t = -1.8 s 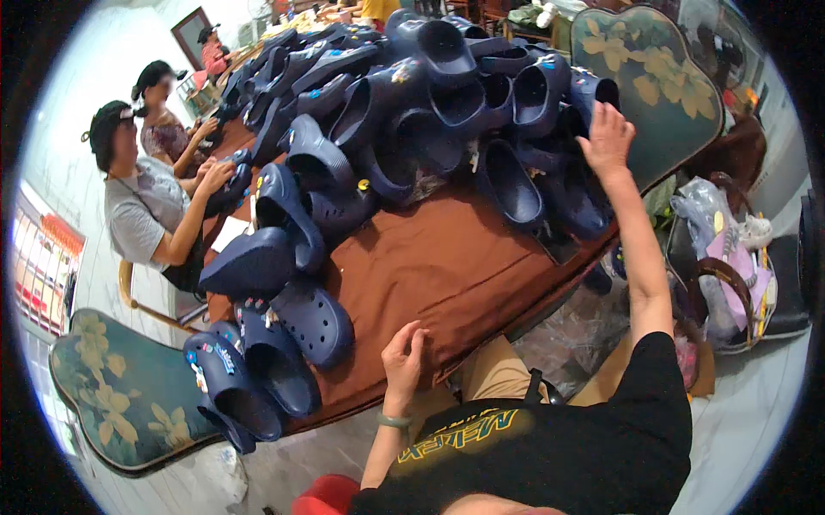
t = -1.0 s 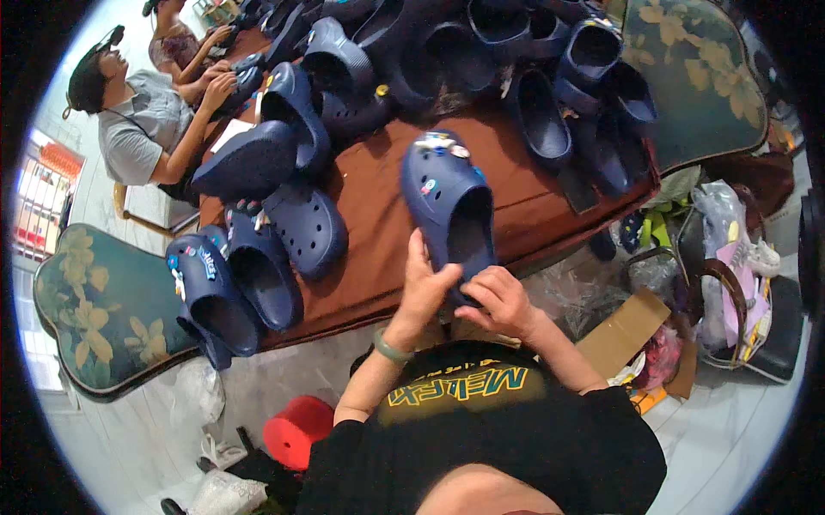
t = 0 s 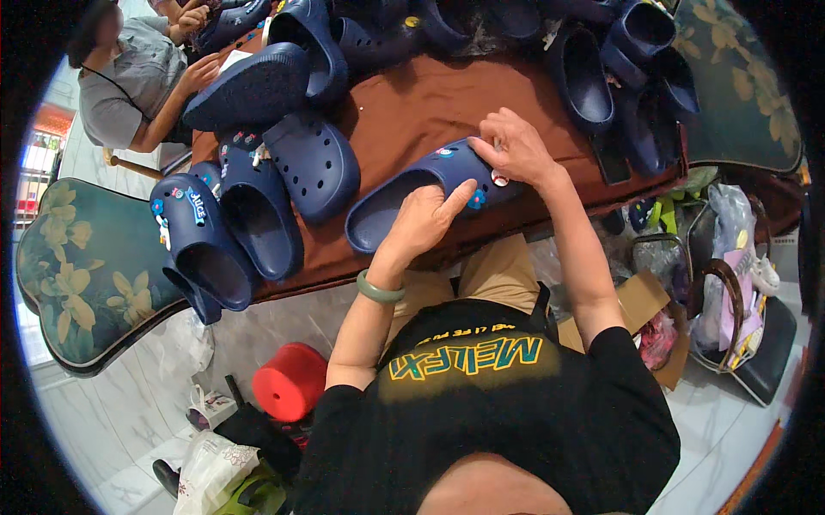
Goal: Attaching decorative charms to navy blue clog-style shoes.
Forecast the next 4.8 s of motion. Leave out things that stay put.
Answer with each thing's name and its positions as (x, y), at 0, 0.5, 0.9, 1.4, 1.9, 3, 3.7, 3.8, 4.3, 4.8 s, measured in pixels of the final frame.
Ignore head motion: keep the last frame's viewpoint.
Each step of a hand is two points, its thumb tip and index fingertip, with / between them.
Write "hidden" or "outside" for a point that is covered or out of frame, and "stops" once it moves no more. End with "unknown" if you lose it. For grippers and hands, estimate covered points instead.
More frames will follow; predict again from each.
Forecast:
navy clog with baseball charm: (436, 191) (439, 187) (435, 186) (430, 185) (426, 193) (427, 187) (422, 186) (417, 188) (425, 193) (429, 194)
white bunny charm with blue trim: (508, 139) (515, 128) (520, 119) stops
left hand: (472, 186)/(456, 206) (470, 185)/(440, 215) (475, 186)/(468, 202) (474, 186)/(461, 203) (473, 191)/(462, 192) (473, 189)/(465, 200) (469, 189)/(464, 198) (469, 191)/(463, 200) (454, 157)/(454, 187) (451, 171)/(452, 168)
right hand: (478, 142)/(494, 143) (506, 104)/(511, 99) (494, 186)/(480, 151) (480, 142)/(471, 135) (430, 153)/(426, 154) (420, 148)/(434, 151) (414, 148)/(433, 146) (411, 150)/(430, 148) (429, 141)/(450, 143) (430, 155)/(450, 150)

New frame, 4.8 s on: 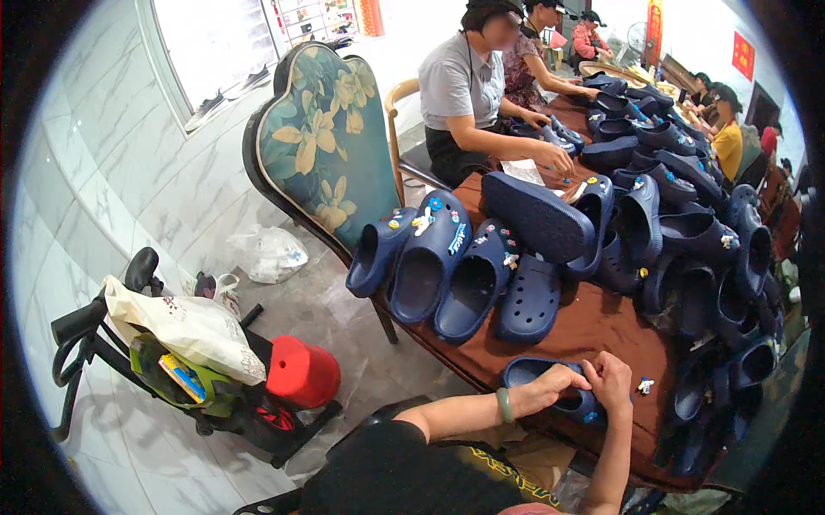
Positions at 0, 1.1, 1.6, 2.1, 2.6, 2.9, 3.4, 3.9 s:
navy clog with baseball charm: (557, 384) (570, 386) (582, 385) (584, 385) (581, 387) stops
white bunny charm with blue trim: (646, 385) (646, 385) (646, 385) (646, 385) (642, 384) (620, 395) (618, 404) (617, 408)
blue flower charm: (590, 416) hidden (588, 408) (644, 401) (648, 401) stops
left hand: (587, 383)/(589, 382) (597, 412)/(600, 401) (590, 397)/(564, 398) (595, 403)/(598, 398) (593, 377)/(590, 391) (593, 379)/(594, 390) (585, 405)/(592, 399) (588, 403)/(596, 398)
right hand: (588, 363)/(600, 371) (598, 413)/(604, 396) (587, 406)/(597, 397) (644, 397)/(651, 391) (640, 390)/(644, 384) (619, 407)/(625, 395) (616, 406)/(628, 385) (615, 411)/(625, 388)

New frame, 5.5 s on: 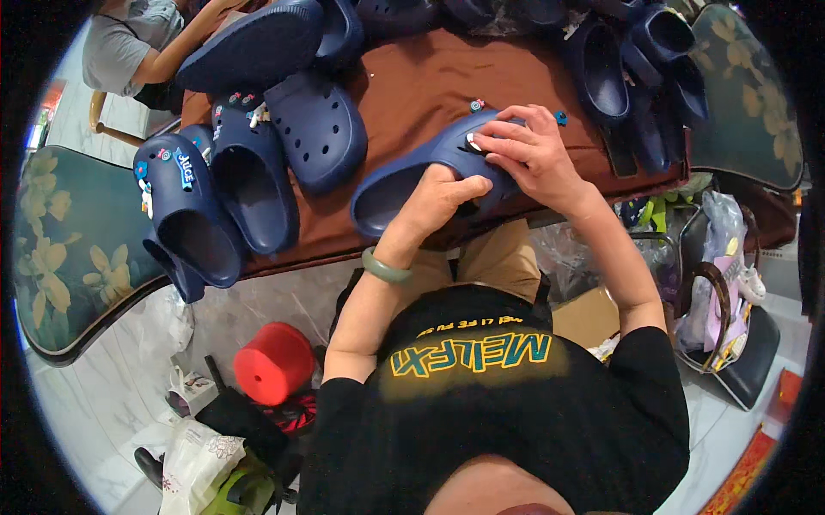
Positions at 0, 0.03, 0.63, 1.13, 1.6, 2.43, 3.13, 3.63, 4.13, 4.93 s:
navy clog with baseball charm: (451, 165) (451, 166) (454, 181) (452, 181) (455, 172) (442, 148) (432, 152) (430, 143) (438, 143) (442, 145)
white bunny charm with blue trim: hidden hidden (544, 174) (543, 173) (539, 155) (498, 100) (496, 104) (492, 99) (494, 106) (501, 103)
round baseball charm: (474, 140) (474, 142) (483, 165) (480, 170) (479, 157) (431, 112) (434, 117) (422, 110) stops
small pink and teal charm: (477, 106) (477, 106) hidden hidden (474, 105) (478, 147) (483, 151) (469, 145) (466, 152) hidden
left hand: (485, 186)/(490, 157) (485, 186)/(491, 159) (497, 211)/(500, 177) (496, 216)/(496, 199) (496, 208)/(497, 192) (433, 116)/(459, 138) (480, 150)/(453, 176) (465, 143)/(455, 152) (457, 149)/(456, 150) (467, 150)/(462, 143)
right hand: (491, 158)/(484, 143) (491, 159)/(482, 143) (485, 167)/(473, 127) (483, 166)/(463, 123) (478, 111)/(471, 98) (484, 169)/(482, 148) (487, 189)/(482, 157) (489, 173)/(471, 149) (472, 190)/(471, 153) (548, 127)/(552, 114)

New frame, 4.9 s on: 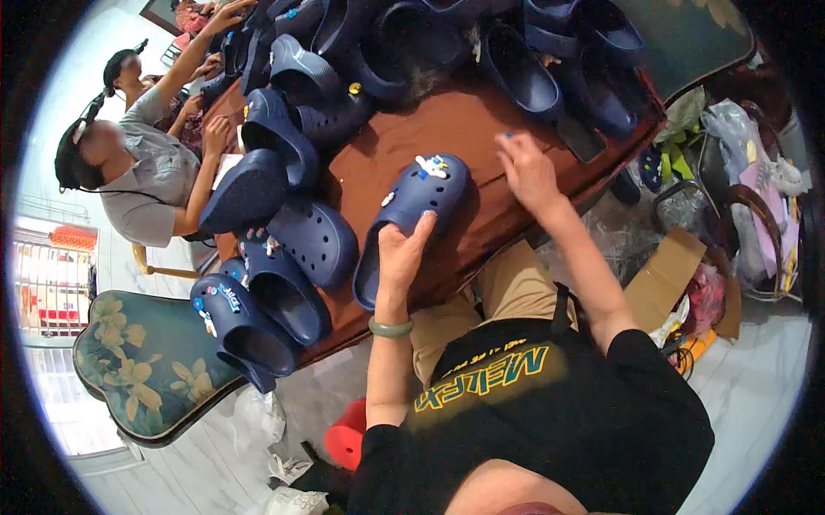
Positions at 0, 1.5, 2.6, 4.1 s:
navy clog with baseball charm: (410, 219) (410, 221) (408, 220) (516, 95)
white bunny charm with blue trim: (433, 166) (437, 166) (435, 168) (508, 11)
round baseball charm: (388, 198) (394, 197) (391, 199) (489, 53)
small pink and teal charm: hidden (437, 212) (432, 214) (556, 50)
blue flower charm: (509, 136) (442, 190) (444, 191) (540, 25)
left hand: (429, 215)/(428, 209) (441, 219)/(435, 213) (435, 216)/(435, 211) (391, 237)/(383, 224)
right hand: (499, 156)/(497, 142) (450, 195)/(448, 183) (452, 196)/(456, 185) (551, 148)/(556, 101)

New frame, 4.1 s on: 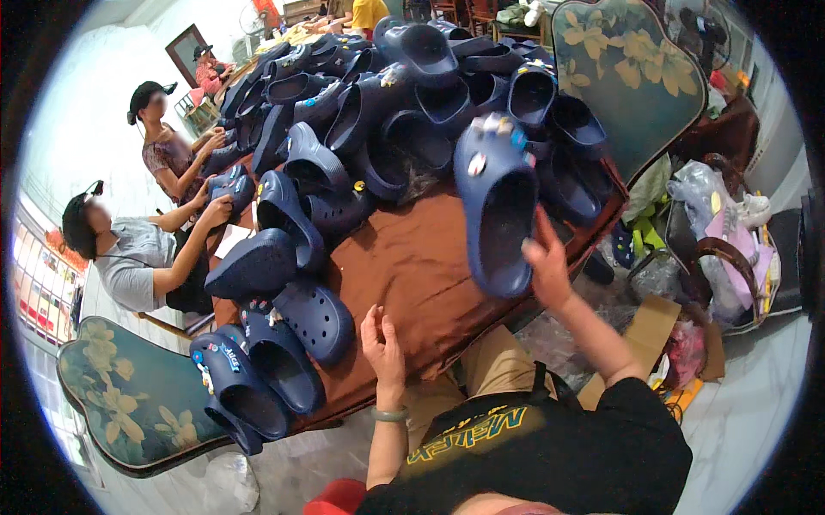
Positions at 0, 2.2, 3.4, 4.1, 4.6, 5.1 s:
navy clog with baseball charm: (496, 200) hidden (495, 91) (495, 91) hidden hidden
navy clog with Alice charm: (240, 384) (231, 370) (398, 320) (408, 321) (406, 322) (404, 331)
white bunny charm with yellow trim: (206, 379) hidden (383, 290) (405, 290) (395, 295) (390, 296)
blue flower charm: (198, 359) hidden (394, 274) (419, 278) stops
small pink and blue charm: (213, 346) hidden (412, 287) (435, 295) (442, 296) (442, 296)
blue Alice lettering charm: (231, 355) hidden (412, 311) (430, 321) (436, 320) (438, 320)
left hand: (387, 320)/(380, 308) (230, 389)/(226, 377) (381, 300)/(395, 289) (381, 297)/(407, 292) (378, 295)/(415, 293) (384, 293)/(420, 298)
right hand: (524, 243)/(529, 202) (435, 286)/(431, 271) (488, 220)/(489, 212) (466, 265)/(467, 256) (446, 289)/(438, 263) (404, 294)/(397, 286)

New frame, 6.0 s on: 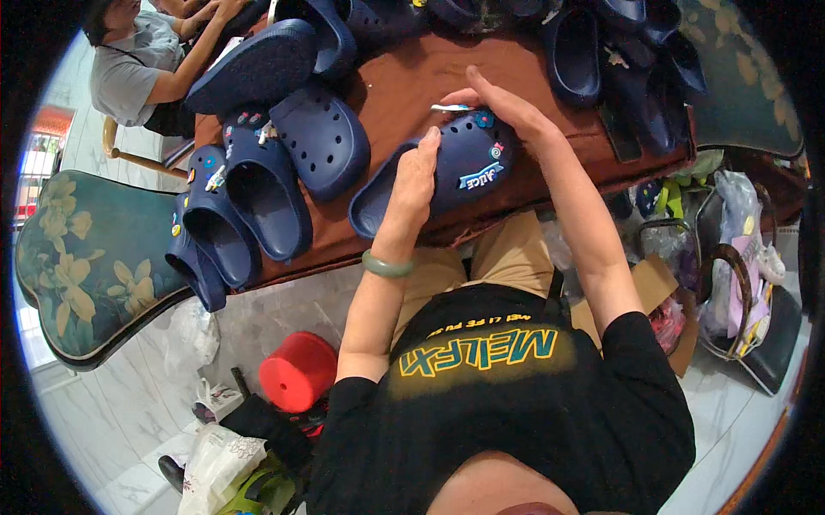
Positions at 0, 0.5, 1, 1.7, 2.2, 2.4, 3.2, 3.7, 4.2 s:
navy clog with Alice charm: (434, 174) (439, 171) (435, 178) (422, 166) (423, 161) stops
small pink and blue charm: (496, 151) (501, 150) (499, 151) (481, 130) (484, 130) (484, 127) (495, 107) (502, 95) (502, 95)
blue Alice lettering charm: (480, 178) (484, 178) (484, 177) (467, 164) (470, 165) (471, 163) (471, 155) (470, 155) (461, 166)
left hand: (437, 129)/(466, 138) (441, 126)/(468, 138) (455, 134)/(476, 142) (444, 132)/(462, 135) (447, 130)/(462, 129) (448, 131)/(465, 129) (442, 125)/(458, 130) (437, 125)/(455, 130) (433, 128)/(452, 137)
right hand: (463, 85)/(452, 105) (472, 104)/(466, 100) (469, 95)/(466, 92) (462, 131)/(474, 89) (473, 134)/(487, 95) (480, 130)/(492, 95) (497, 89)/(487, 90) (471, 155)/(473, 124) (465, 169)/(471, 158)

